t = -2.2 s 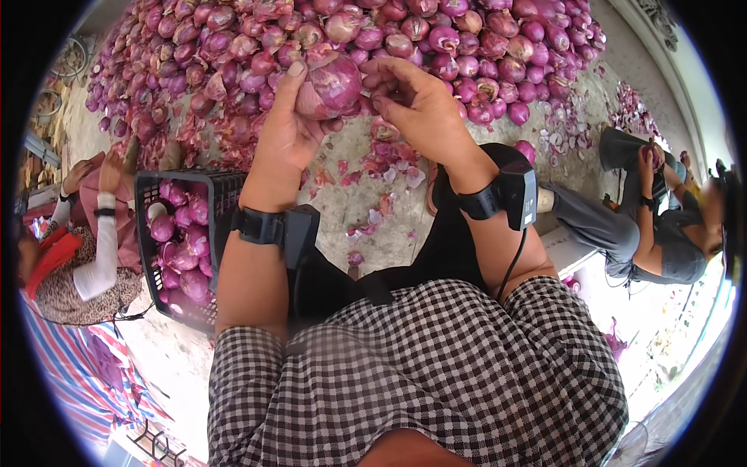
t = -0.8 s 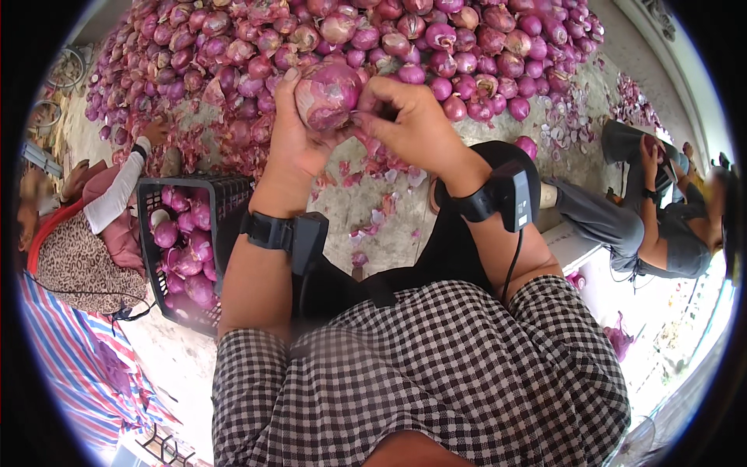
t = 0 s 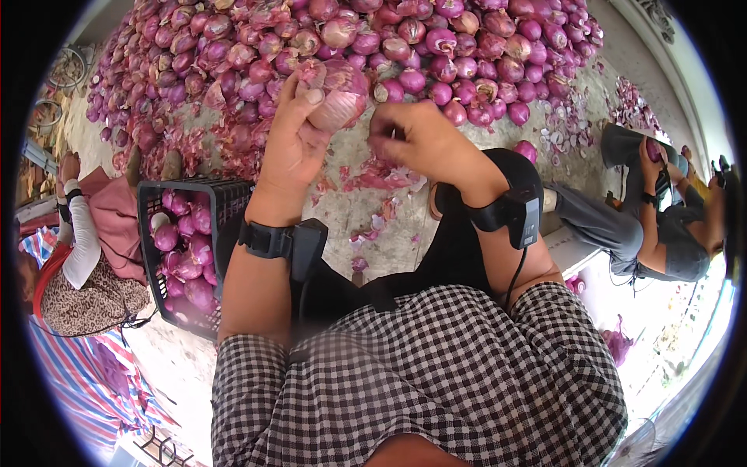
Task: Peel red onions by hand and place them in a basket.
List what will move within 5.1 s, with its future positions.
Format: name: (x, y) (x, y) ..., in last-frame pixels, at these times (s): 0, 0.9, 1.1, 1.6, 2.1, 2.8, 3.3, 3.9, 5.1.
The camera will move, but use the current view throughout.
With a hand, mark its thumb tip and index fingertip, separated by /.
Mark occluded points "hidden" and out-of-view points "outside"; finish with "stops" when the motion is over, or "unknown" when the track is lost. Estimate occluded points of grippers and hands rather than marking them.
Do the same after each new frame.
large red onion: (334, 93) (353, 100) (352, 106) (358, 95) (362, 107) (347, 95) (354, 93) (357, 99) (345, 97)
left hand: (314, 94)/(310, 65) (375, 119)/(352, 73) (371, 116)/(344, 77) (382, 109)/(348, 63) (384, 124)/(364, 72) (368, 99)/(343, 66) (369, 109)/(349, 61) (376, 114)/(355, 66) (317, 77)/(333, 72)
right hand: (376, 144)/(378, 129) (387, 104)/(391, 84) (386, 97)/(390, 83) (388, 89)/(391, 71) (394, 107)/(391, 85) (385, 119)/(388, 104) (391, 101)/(391, 77) (395, 94)/(400, 84) (369, 141)/(370, 129)

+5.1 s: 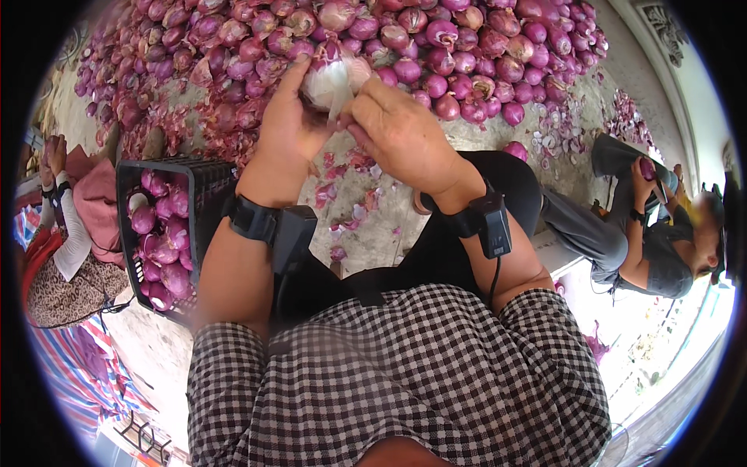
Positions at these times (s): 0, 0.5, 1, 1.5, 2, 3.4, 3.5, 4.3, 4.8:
large red onion: (335, 83) (339, 85) (344, 81) (341, 83) (343, 86) (340, 93) (340, 93) (372, 87) (367, 93)
left hand: (308, 60)/(325, 55) (318, 64)/(321, 51) (366, 96)/(343, 46) (364, 102)/(341, 45) (357, 107)/(338, 39) (347, 95)/(342, 47) (345, 93)/(340, 47) (353, 87)/(351, 49) (358, 106)/(350, 53)
right hand: (357, 132)/(359, 119) (359, 157)/(358, 139) (379, 78)/(387, 63) (382, 77)/(383, 63) (383, 84)/(383, 69) (380, 98)/(381, 84) (380, 100)/(381, 85) (365, 123)/(383, 40) (370, 124)/(373, 42)

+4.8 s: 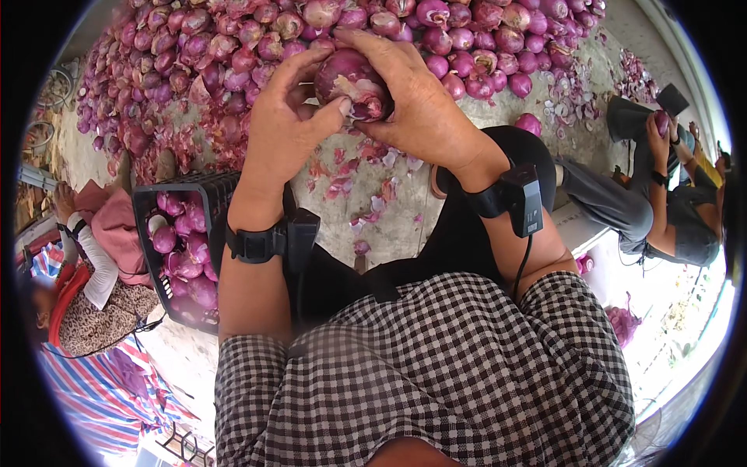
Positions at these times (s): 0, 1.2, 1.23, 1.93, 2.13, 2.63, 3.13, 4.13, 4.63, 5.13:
large red onion: (353, 86) (363, 92) (363, 91) (364, 90) (361, 86) (365, 74) (359, 78) (372, 70) (369, 70) (359, 82)
left hand: (345, 101)/(329, 49) (353, 106)/(349, 94) (351, 106)/(348, 94) (332, 89)/(329, 81) (319, 84)/(318, 74) (284, 90)/(288, 77) (345, 94)/(324, 73) (294, 79)/(286, 84) (328, 89)/(311, 51) (337, 94)/(328, 60)
right hand: (362, 117)/(345, 35) (376, 117)/(348, 52) (376, 117)/(348, 52) (374, 123)/(348, 49) (375, 119)/(351, 46) (378, 108)/(364, 32) (373, 108)/(353, 41) (378, 100)/(375, 28) (376, 103)/(371, 29) (377, 112)/(353, 47)

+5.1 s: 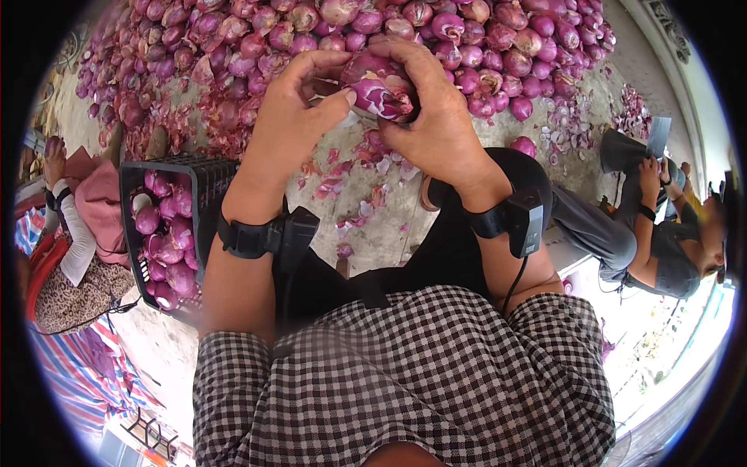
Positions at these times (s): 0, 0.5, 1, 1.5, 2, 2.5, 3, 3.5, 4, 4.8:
large red onion: (378, 85) (385, 81) (388, 80) (391, 76) (388, 77) (390, 77) (390, 78) (391, 79) (389, 73) (401, 67)
left hand: (354, 94)/(348, 58) (342, 82)/(346, 55) (345, 76)/(342, 73) (320, 70)/(325, 65) (308, 70)/(327, 60) (343, 82)/(341, 68) (342, 84)/(344, 68) (343, 86)/(344, 71) (333, 85)/(338, 72) (365, 86)/(356, 65)
right hand: (390, 118)/(380, 49) (395, 110)/(393, 39) (393, 109)/(397, 35) (397, 107)/(401, 30) (394, 111)/(398, 29) (397, 111)/(398, 32) (394, 109)/(398, 34) (397, 110)/(399, 32) (389, 112)/(396, 34) (405, 90)/(414, 26)

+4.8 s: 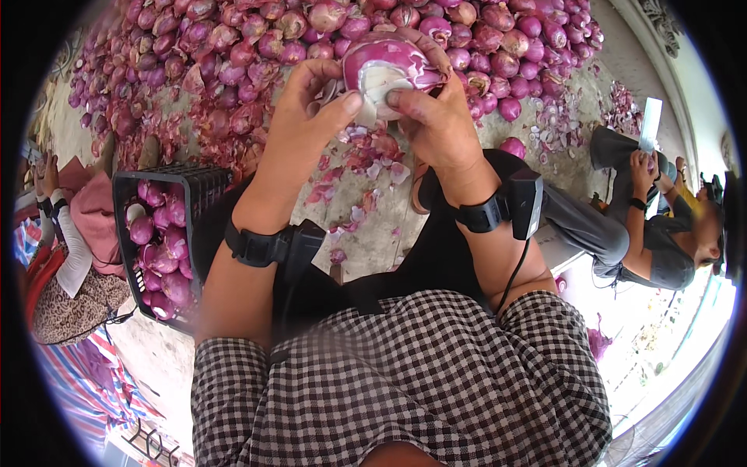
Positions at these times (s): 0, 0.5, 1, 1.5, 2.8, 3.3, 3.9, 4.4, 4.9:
large red onion: (386, 75) (391, 71) (395, 70) (395, 72) (375, 78) (388, 74) (381, 68) (369, 61) (367, 59)
left hand: (351, 94)/(342, 74) (359, 103)/(345, 71) (352, 109)/(348, 67) (331, 89)/(338, 77) (336, 93)/(333, 80) (342, 94)/(340, 81) (335, 91)/(345, 70) (331, 82)/(342, 58) (339, 83)/(331, 57)
right hand: (391, 97)/(398, 33) (391, 92)/(403, 33) (403, 88)/(403, 40) (404, 89)/(398, 45) (375, 100)/(386, 37) (404, 89)/(389, 52) (379, 91)/(399, 27) (366, 83)/(393, 19) (364, 81)/(390, 19)

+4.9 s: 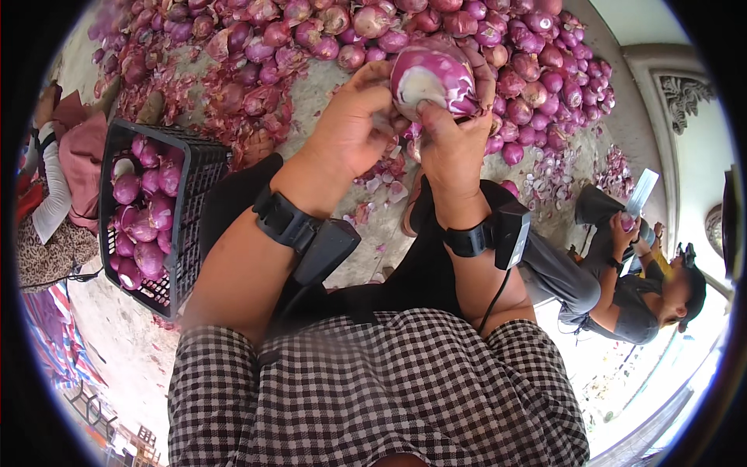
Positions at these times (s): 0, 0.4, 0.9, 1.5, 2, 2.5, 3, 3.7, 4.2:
large red onion: (432, 82) (449, 81) (439, 109) (427, 129) (422, 126) (425, 126) (423, 129) (454, 120) (442, 124)
left hand: (395, 95)/(394, 67) (382, 86)/(399, 67) (364, 79)/(376, 58) (387, 125)/(394, 93) (388, 114)/(394, 95) (387, 110)/(395, 97) (378, 105)/(382, 97) (392, 104)/(393, 75) (394, 121)/(399, 94)
right hand: (426, 103)/(461, 52) (459, 102)/(460, 59) (460, 139)/(449, 58) (433, 157)/(423, 82) (428, 152)/(422, 83) (428, 152)/(426, 84) (425, 156)/(425, 89) (472, 155)/(463, 71) (460, 159)/(451, 75)

